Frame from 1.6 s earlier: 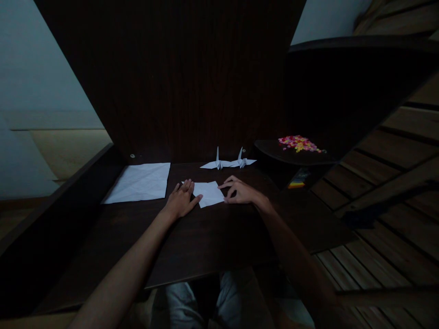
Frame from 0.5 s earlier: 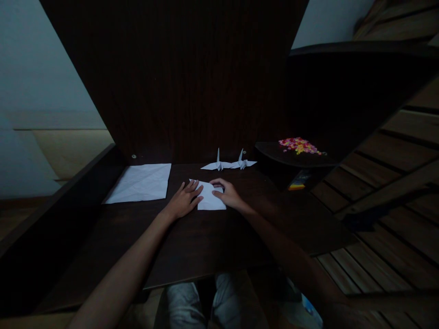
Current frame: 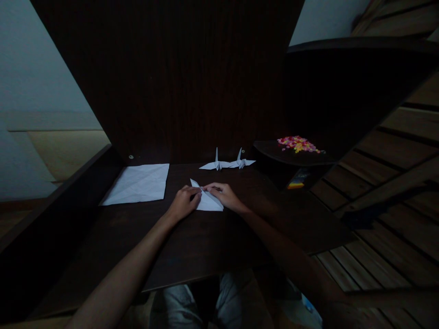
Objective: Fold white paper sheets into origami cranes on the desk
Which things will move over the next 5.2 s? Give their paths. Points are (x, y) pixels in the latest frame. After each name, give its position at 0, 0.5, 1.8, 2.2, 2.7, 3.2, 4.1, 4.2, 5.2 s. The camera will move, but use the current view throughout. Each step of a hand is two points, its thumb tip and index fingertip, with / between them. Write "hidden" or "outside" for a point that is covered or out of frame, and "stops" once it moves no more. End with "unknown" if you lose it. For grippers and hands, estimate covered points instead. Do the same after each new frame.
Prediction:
left hand: (201, 195)/(206, 193) (200, 191)/(198, 192) (197, 199)/(201, 196) (198, 214)/(198, 195) (197, 213)/(198, 195) (198, 207)/(198, 198) (193, 199)/(199, 188) (194, 197)/(199, 187) (193, 189)/(195, 177)
right hand: (207, 189)/(203, 189) (211, 190)/(202, 187) (211, 194)/(207, 193) (214, 212)/(207, 193) (214, 208)/(206, 193) (213, 203)/(207, 193) (215, 200)/(207, 192) (213, 198)/(207, 191) (213, 187)/(209, 172)

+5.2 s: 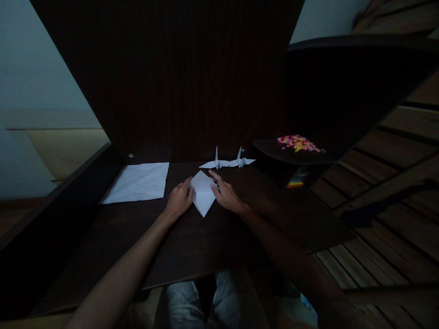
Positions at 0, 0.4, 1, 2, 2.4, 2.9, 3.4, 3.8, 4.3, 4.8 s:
left hand: (193, 188)/(195, 176) (193, 188)/(193, 177) (192, 184)/(193, 179) (200, 194)/(200, 182) (200, 193)/(200, 184) (205, 196)/(204, 185) (204, 195)/(197, 173) (196, 186)/(196, 173) (199, 193)/(201, 185) (203, 206)/(202, 187)
right hand: (212, 186)/(209, 171) (206, 193)/(201, 185) (203, 197)/(201, 191) (203, 196)/(203, 194) (206, 193)/(201, 186) (205, 193)/(201, 182) (206, 189)/(204, 176) (207, 188)/(204, 176) (206, 190)/(203, 178) (205, 196)/(202, 180)

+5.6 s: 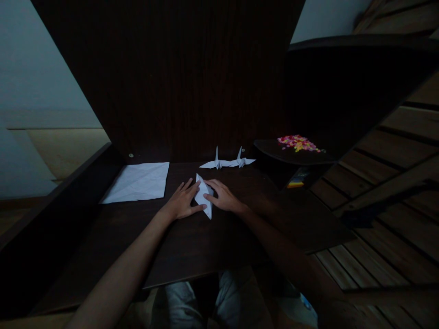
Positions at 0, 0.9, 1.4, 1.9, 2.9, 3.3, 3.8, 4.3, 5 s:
left hand: (206, 208)/(202, 184) (207, 208)/(201, 182) (207, 209)/(200, 182) (207, 208)/(202, 182) (198, 195)/(203, 182) (198, 195)/(201, 183) (198, 196)/(197, 183) (197, 193)/(193, 182) (197, 191)/(189, 180)
right hand: (205, 195)/(201, 181) (205, 197)/(201, 182) (204, 198)/(200, 183) (203, 200)/(199, 184) (199, 207)/(197, 188) (199, 208)/(198, 187) (199, 210)/(197, 188) (207, 199)/(203, 189) (207, 204)/(207, 185)

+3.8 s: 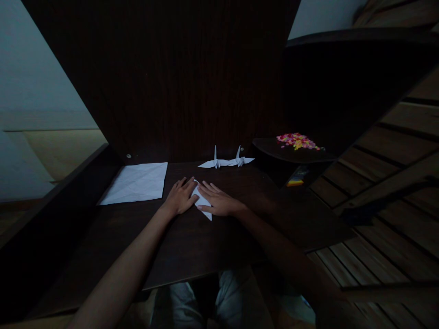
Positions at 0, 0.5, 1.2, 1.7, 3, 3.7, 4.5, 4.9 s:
partly folded white origami paper: (202, 198) (202, 192) (201, 192) (203, 193) (201, 190) (203, 192) (203, 189) (205, 188)
left hand: (197, 196)/(196, 182) (196, 193)/(192, 182) (196, 190)/(188, 180) (196, 189)/(196, 182) (202, 187)/(200, 186) (206, 194)/(202, 185) (204, 188)/(200, 183) (204, 188)/(201, 184)
right hand: (198, 210)/(196, 188) (206, 199)/(201, 188) (206, 204)/(206, 185) (209, 189)/(209, 188) (206, 187)/(212, 175) (206, 185)/(209, 182) (205, 189)/(209, 180) (207, 184)/(210, 178)

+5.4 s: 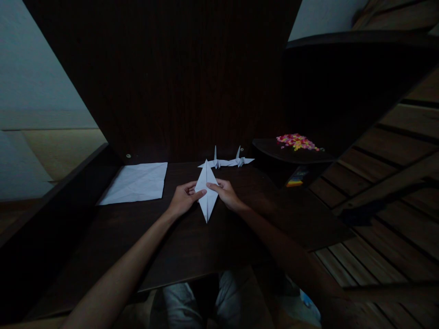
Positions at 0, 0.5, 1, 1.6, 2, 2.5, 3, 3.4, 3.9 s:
left hand: (208, 192)/(206, 184) (206, 189)/(207, 185) (201, 185)/(205, 184) (200, 186)/(203, 185) (204, 188)/(205, 186) (209, 195)/(206, 185) (212, 202)/(203, 178) (212, 201)/(209, 186) (205, 189)/(200, 180)

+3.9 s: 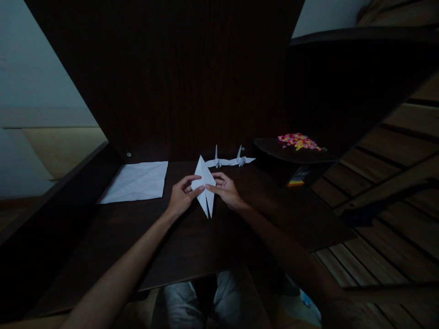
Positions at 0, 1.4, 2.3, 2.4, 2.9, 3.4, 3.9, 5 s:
partly folded white origami paper: (204, 186) (201, 189) (203, 195) (204, 196) (196, 187) (199, 189) (201, 187) (207, 180)
left hand: (206, 188)/(201, 179) (204, 188)/(201, 179) (208, 193)/(206, 186) (208, 193)/(207, 187) (199, 184)/(195, 177) (203, 188)/(197, 181) (203, 186)/(194, 180) (202, 188)/(204, 183)
right hand: (206, 187)/(210, 177) (210, 181)/(208, 178) (209, 183)/(214, 176) (210, 182)/(215, 175) (202, 193)/(206, 179) (204, 189)/(206, 187) stops

